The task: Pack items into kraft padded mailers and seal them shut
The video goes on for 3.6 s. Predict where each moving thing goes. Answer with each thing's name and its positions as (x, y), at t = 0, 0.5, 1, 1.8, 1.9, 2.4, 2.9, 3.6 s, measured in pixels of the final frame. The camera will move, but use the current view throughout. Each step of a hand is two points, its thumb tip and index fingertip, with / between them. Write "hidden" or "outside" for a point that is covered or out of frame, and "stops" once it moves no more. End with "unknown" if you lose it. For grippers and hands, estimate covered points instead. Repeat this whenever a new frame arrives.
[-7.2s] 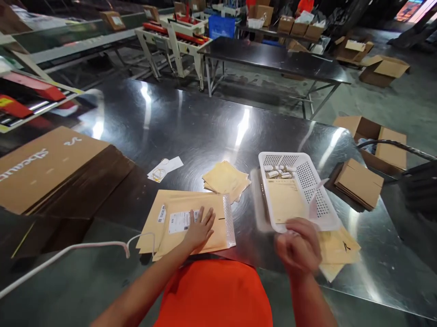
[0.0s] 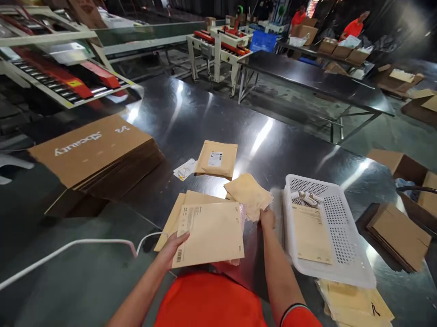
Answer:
labeled kraft padded mailer: (198, 200) (198, 200) (198, 200) (198, 200) (198, 200) (205, 224) (203, 225) (207, 226)
printed tan card: (209, 233) (211, 228) (213, 223) (230, 278) (232, 279) (253, 269) (266, 270) (251, 252)
plastic-wrapped tan packet: (249, 194) (264, 194) (289, 193) (235, 245) (236, 246) (258, 257) (268, 258) (252, 246)
pink adhesive release strip: hidden hidden hidden hidden (301, 299) (282, 317) (306, 323) (275, 303)

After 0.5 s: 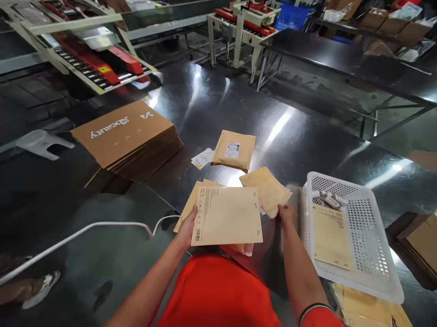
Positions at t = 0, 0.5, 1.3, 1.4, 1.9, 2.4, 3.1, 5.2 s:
labeled kraft padded mailer: (199, 193) (199, 193) (199, 193) (199, 193) (219, 214) (217, 214) (222, 216) (225, 224)
printed tan card: (226, 219) (229, 214) (245, 270) (246, 271) (267, 264) (281, 268) (265, 248) hidden
plastic-wrapped tan packet: (282, 191) (313, 194) (251, 240) (252, 241) (273, 254) (283, 256) (267, 242) hidden
pink adhesive release strip: hidden hidden hidden (319, 303) (295, 316) outside (288, 301) (272, 283)

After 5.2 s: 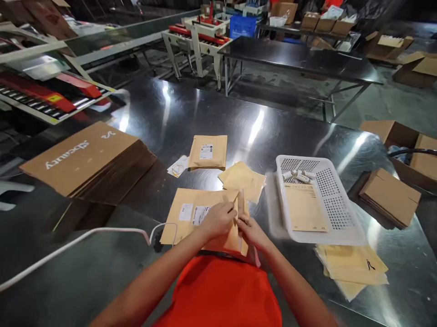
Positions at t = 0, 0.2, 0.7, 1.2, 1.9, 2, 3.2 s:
pink adhesive release strip: (257, 257) (256, 258) (278, 248) (277, 249) hidden hidden (267, 244)
left hand: (229, 217)/(232, 220) (228, 220)/(232, 221) (221, 235)/(228, 215) (223, 236)/(232, 224) (227, 237)/(233, 223) stops
right hand: (233, 220)/(231, 226) (232, 222)/(228, 228) (236, 248)/(238, 243) (238, 246)/(237, 249) unknown

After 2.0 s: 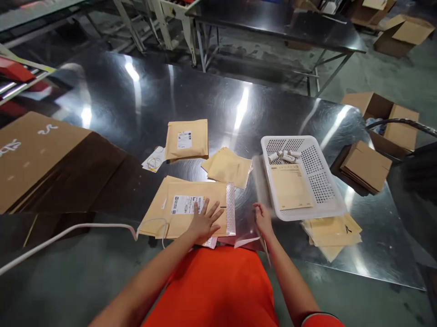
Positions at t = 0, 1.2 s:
left hand: (219, 224)/(224, 210) (218, 227)/(217, 202)

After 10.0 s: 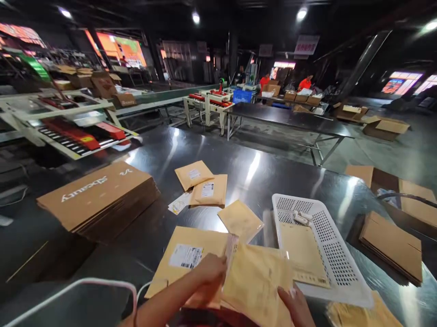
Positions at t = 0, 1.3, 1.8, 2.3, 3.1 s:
labeled kraft padded mailer: (190, 263) (200, 260) (204, 267) (209, 276) (209, 276)
wrapped tan packet with backing card: (258, 282) hidden (246, 279) (249, 278) hidden
left hand: (221, 272)/(226, 271) (229, 295)/(226, 289) unknown

